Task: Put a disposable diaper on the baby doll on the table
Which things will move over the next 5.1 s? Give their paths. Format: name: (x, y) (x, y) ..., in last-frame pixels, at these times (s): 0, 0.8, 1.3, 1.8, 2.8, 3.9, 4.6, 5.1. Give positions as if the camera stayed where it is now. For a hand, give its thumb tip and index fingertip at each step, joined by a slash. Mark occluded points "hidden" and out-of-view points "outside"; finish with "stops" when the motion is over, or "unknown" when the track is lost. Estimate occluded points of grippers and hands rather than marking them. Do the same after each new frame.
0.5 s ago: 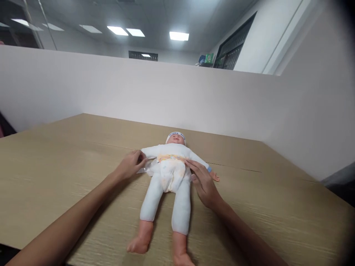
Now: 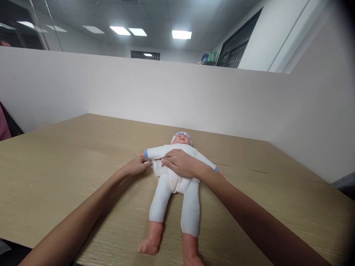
left hand: (154, 163)/(146, 167) (170, 147)/(169, 159) (169, 154)/(167, 155) (166, 151)/(165, 155) (177, 188)/(167, 190) (174, 187)/(168, 182) (176, 186)/(168, 181) (175, 184)/(166, 180)
right hand: (162, 160)/(161, 168) (171, 151)/(178, 158) (173, 154)/(178, 158) (181, 156)/(183, 154) (183, 191)/(185, 196) (184, 194)/(186, 187) (184, 200)/(180, 190) (185, 192)/(189, 183)

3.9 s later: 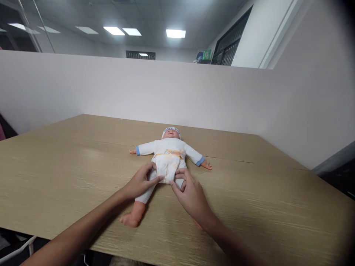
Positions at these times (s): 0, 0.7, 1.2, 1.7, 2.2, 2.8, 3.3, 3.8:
left hand: (163, 176)/(157, 173) (164, 175)/(157, 171) (163, 174)/(155, 171) (162, 175)/(154, 169) (162, 174)/(161, 173) (158, 166)/(159, 167) (155, 168)/(149, 168) (152, 149)/(147, 143)
right hand: (172, 182)/(174, 176) (172, 188)/(168, 179) (173, 181)/(177, 173) (175, 175)/(181, 176) (172, 178)/(172, 178) (170, 172)/(172, 176) (175, 177)/(177, 174) (189, 155)/(193, 148)

